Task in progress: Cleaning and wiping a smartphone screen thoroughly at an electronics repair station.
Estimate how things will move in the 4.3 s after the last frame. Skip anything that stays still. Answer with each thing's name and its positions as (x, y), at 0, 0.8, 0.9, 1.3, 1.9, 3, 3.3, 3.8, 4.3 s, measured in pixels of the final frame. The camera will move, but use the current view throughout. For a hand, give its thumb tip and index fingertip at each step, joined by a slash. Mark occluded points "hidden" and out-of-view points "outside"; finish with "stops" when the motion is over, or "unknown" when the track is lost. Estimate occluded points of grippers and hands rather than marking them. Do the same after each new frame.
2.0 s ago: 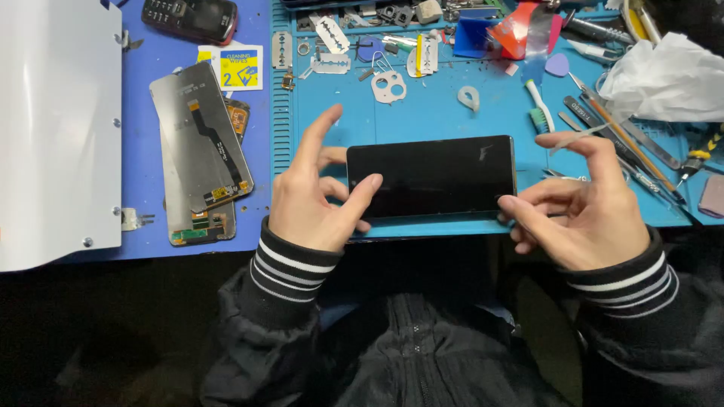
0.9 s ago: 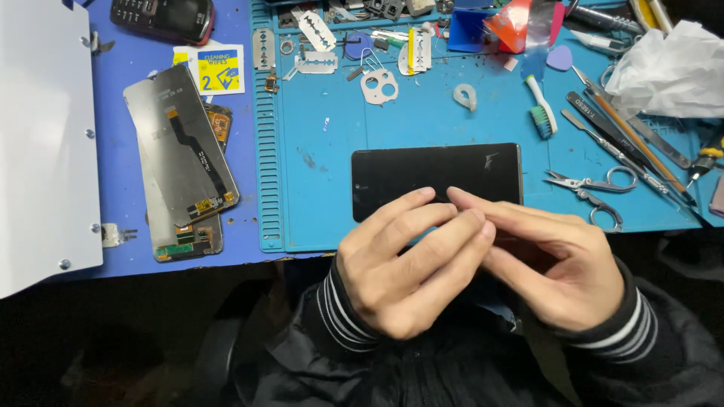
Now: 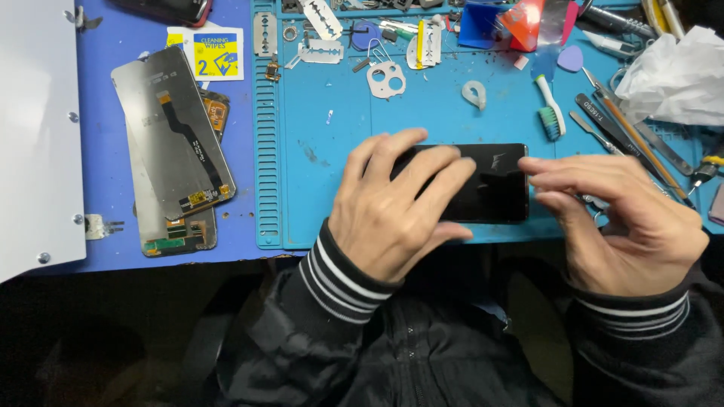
small translucent cleaning wad: (527, 181) (511, 175) (504, 174) (499, 167) hidden (488, 160) (488, 153) (487, 163) (499, 164)
left hand: (483, 227)/(464, 160) (478, 237)/(474, 145) (475, 235)/(476, 143) (480, 226)/(484, 138) (484, 232)/(475, 116) stops
right hand: (542, 177)/(539, 181) (521, 172)/(538, 149) (517, 167)/(518, 160) (503, 192)/(505, 170) (482, 206)/(503, 155) (470, 208)/(496, 158) (471, 202)/(496, 149) (489, 172)/(498, 157) (503, 183)/(508, 154)

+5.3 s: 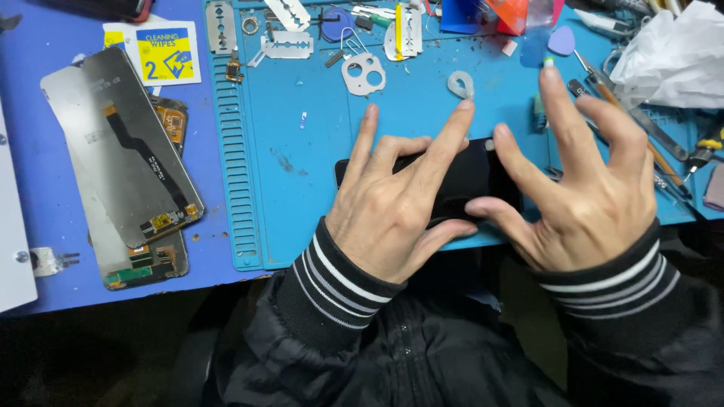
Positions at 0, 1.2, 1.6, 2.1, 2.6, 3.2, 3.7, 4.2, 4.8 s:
black smartphone: (430, 185) (428, 187) (431, 188) (433, 189) (432, 194) (453, 202) (440, 193) (440, 195) (446, 188)
small translucent cleaning wad: (490, 145) (490, 189) (480, 185) (476, 187) (492, 202) (496, 197) (488, 233) hidden hidden
white and green toothbrush: (544, 95) (545, 98) (545, 98) (545, 98) (551, 105) (564, 96) stops
left hand: (475, 234)/(460, 109) (475, 240)/(456, 114) (482, 241)/(457, 112) (476, 236)/(459, 124) (478, 250)/(457, 124) (464, 237)/(446, 152) (452, 230)/(430, 134) (448, 232)/(432, 137) (449, 224)/(441, 137)
right hand: (464, 206)/(503, 132) (502, 233)/(501, 188) (482, 227)/(489, 180) (477, 222)/(483, 180) (506, 214)/(512, 208) (511, 184)/(515, 187) (523, 253)/(492, 226) (519, 273)/(494, 214) (513, 285)/(484, 214)

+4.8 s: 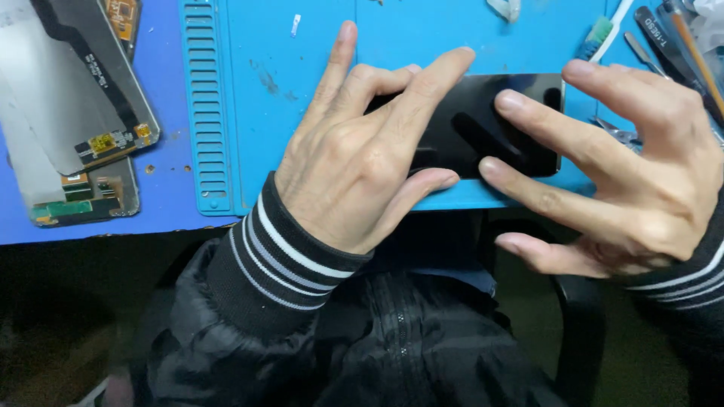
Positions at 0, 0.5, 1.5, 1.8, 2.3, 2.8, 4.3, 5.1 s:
black smartphone: (456, 129) (456, 128) (459, 129) (457, 131) (454, 134) (461, 134) (456, 140) (457, 144)
small translucent cleaning wad: hidden (496, 181) (530, 178) hidden hidden hidden (478, 154) (499, 187)
left hand: (452, 178)/(460, 52) (452, 187)/(451, 41) (457, 198)/(447, 34) (455, 198)/(450, 42) (449, 192)/(452, 56) (453, 196)/(449, 56) (462, 203)/(437, 40) (460, 202)/(439, 48)
right hand: (520, 252)/(497, 167) (537, 250)/(502, 167) (560, 188)/(536, 153) (521, 251)/(502, 159) (518, 252)/(510, 167) (495, 247)/(502, 143) (474, 202)/(486, 137) (512, 179)/(520, 168)

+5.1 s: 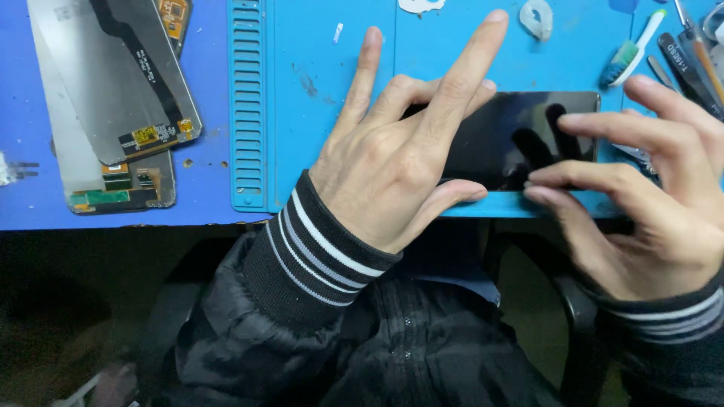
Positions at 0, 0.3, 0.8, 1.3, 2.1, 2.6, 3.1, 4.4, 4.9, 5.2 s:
small translucent cleaning wad: (527, 185) (517, 190) (515, 188) (512, 185) (526, 181) (513, 166) (500, 151) hidden hidden (518, 129)
left hand: (486, 200)/(489, 44) (486, 201)/(485, 42) (482, 206)/(488, 48) (474, 209)/(487, 61) (461, 198)/(476, 62) (453, 203)/(467, 57) (458, 202)/(472, 55) stops
right hand: (541, 178)/(550, 167) (539, 203)/(527, 172) (553, 263)/(520, 187) (520, 270)/(496, 188) (547, 189)/(527, 168) (521, 254)/(512, 173) (478, 225)/(474, 148) (511, 220)/(511, 134) (501, 204)/(505, 129) (496, 207)/(502, 128)

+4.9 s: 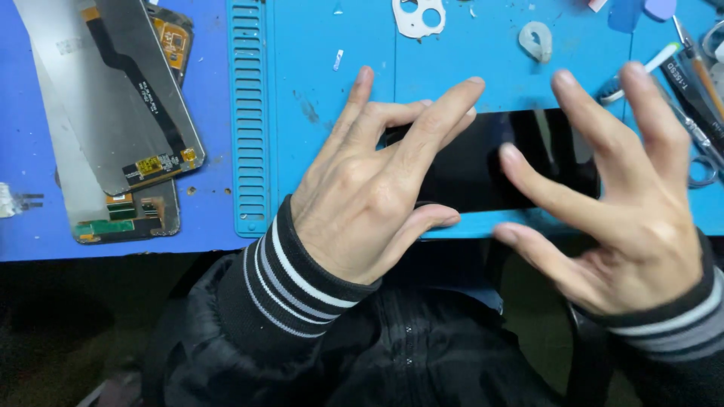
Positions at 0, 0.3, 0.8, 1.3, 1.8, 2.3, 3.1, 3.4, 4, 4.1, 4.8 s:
black smartphone: (490, 162) (493, 163) (493, 164) (491, 168) (497, 171) (505, 167) (497, 159) stops
small translucent cleaning wad: hidden (519, 154) (518, 160) (499, 176) (505, 170) (551, 127) hidden hidden hidden hidden (517, 115)
left hand: (458, 229)/(469, 84) (461, 224)/(473, 86) (464, 229)/(475, 84) (460, 230)/(467, 87) (459, 227)/(476, 89) (453, 209)/(483, 89) (459, 220)/(474, 66) (460, 224)/(474, 71) (461, 220)/(469, 60) stops
right hand: (502, 228)/(506, 155) (496, 230)/(503, 154) (486, 243)/(502, 157) (464, 277)/(509, 180) (508, 178)/(519, 154) (572, 102)/(554, 106) (508, 214)/(493, 97) (523, 208)/(515, 105) (513, 191)/(506, 103) (514, 190)/(509, 106) (522, 192)/(523, 115)

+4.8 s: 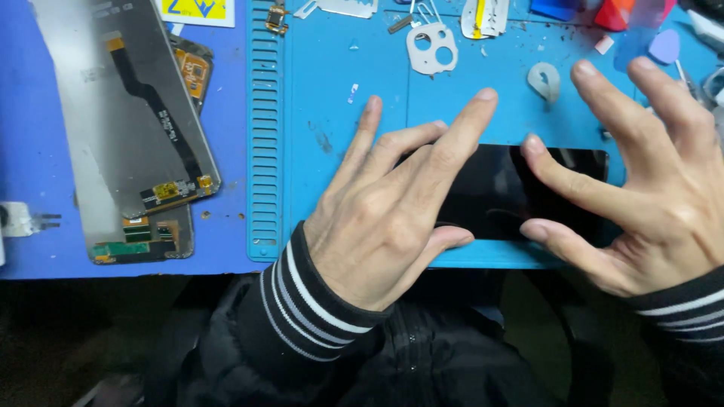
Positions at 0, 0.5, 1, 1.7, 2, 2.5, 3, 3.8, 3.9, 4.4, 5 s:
black smartphone: (501, 192) (508, 196) (503, 205) (497, 202) (496, 200) (496, 204) (501, 203) (502, 207) (502, 211) (501, 215) (488, 206)
small translucent cleaning wad: (525, 148) (537, 155) (548, 162) (519, 185) (507, 195) (486, 212) (485, 207) (488, 220) (488, 222) (553, 226) (493, 223)
left hand: (472, 246)/(480, 100) (474, 253)/(487, 110) (474, 254)/(479, 115) (481, 251)/(472, 114) (477, 251)/(471, 117) (477, 250)/(468, 119) (478, 246)/(474, 118) (481, 248)/(472, 122) (481, 251)/(472, 129) (452, 242)/(454, 132) (446, 241)/(453, 131)
right hand: (529, 223)/(530, 148) (512, 223)/(511, 136) (570, 175)/(577, 147) (463, 276)/(464, 169) (470, 267)/(473, 176) (487, 275)/(496, 208) (492, 265)/(496, 203) (481, 259)/(485, 202) (498, 278)/(497, 230) (577, 218)/(569, 211) (485, 298)/(464, 216)

